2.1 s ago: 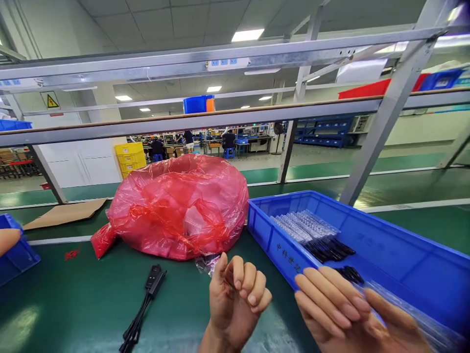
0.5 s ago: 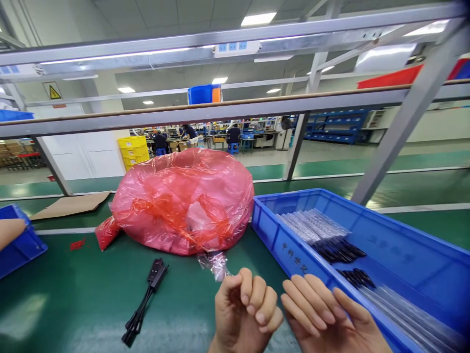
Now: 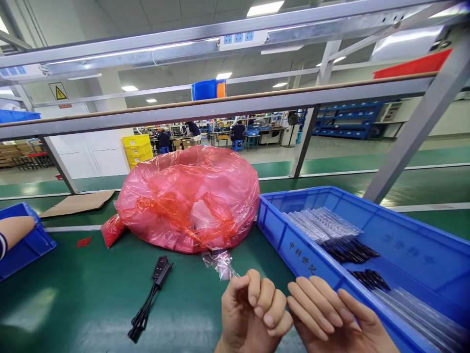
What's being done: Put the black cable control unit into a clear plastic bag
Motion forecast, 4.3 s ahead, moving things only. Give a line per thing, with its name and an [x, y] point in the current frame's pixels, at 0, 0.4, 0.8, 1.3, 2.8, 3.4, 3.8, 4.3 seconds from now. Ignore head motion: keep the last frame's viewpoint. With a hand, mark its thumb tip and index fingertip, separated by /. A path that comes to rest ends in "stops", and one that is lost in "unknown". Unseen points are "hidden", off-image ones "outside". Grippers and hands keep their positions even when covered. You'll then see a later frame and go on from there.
black cable control unit: [163, 274] [163, 274] [165, 272] [166, 270] [229, 293] [241, 311] stops
left hand: [247, 276]/[249, 305] [247, 278]/[249, 306] [178, 271]/[175, 264] [162, 277]/[163, 277] [232, 294]/[234, 283] [240, 318]/[242, 288] [241, 324]/[240, 289] [236, 317]/[239, 290]

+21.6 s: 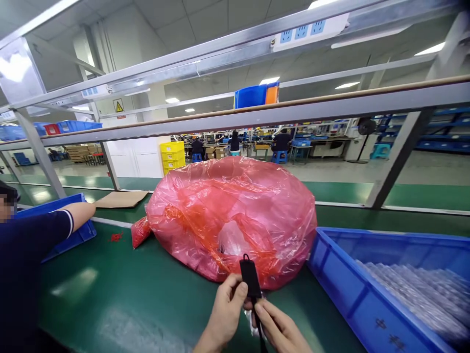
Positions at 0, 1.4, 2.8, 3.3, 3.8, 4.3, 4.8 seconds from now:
black cable control unit: [250, 279] [251, 291] [265, 309] stops
left hand: [249, 285]/[254, 291] [250, 289]/[253, 278] [262, 311]/[268, 291] [264, 313]/[266, 292] [264, 314]/[265, 290] [263, 309]/[265, 287] [264, 313]/[263, 288]
right hand: [256, 307]/[252, 322] [264, 301]/[264, 320] [273, 301]/[269, 297] [272, 303]/[269, 300] [270, 302]/[267, 300] [273, 300]/[272, 299] [276, 302]/[276, 308]

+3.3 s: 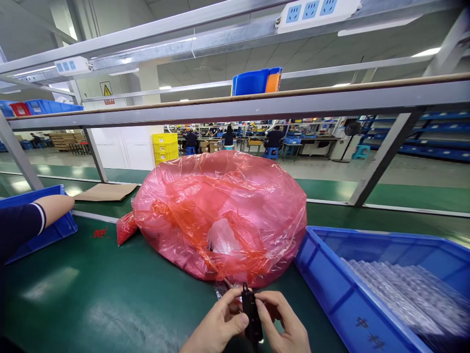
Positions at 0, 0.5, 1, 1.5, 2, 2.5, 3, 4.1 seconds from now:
black cable control unit: [251, 314] [251, 314] [250, 311] [252, 314] [239, 298] [230, 291] [232, 295] [232, 295]
small clear plastic film: hidden hidden hidden [261, 316] [266, 294] [252, 298] [247, 306] hidden
left hand: [250, 320]/[253, 293] [250, 320]/[252, 292] [249, 315]/[251, 289] [250, 318]/[250, 290] [235, 295]/[241, 283] [224, 288]/[229, 278] stops
right hand: [258, 305]/[255, 301] [256, 304]/[253, 301] [259, 303]/[258, 301] [262, 304]/[262, 310] [272, 286]/[275, 303] [256, 292]/[262, 306] [251, 302]/[253, 306] [249, 302]/[248, 309]

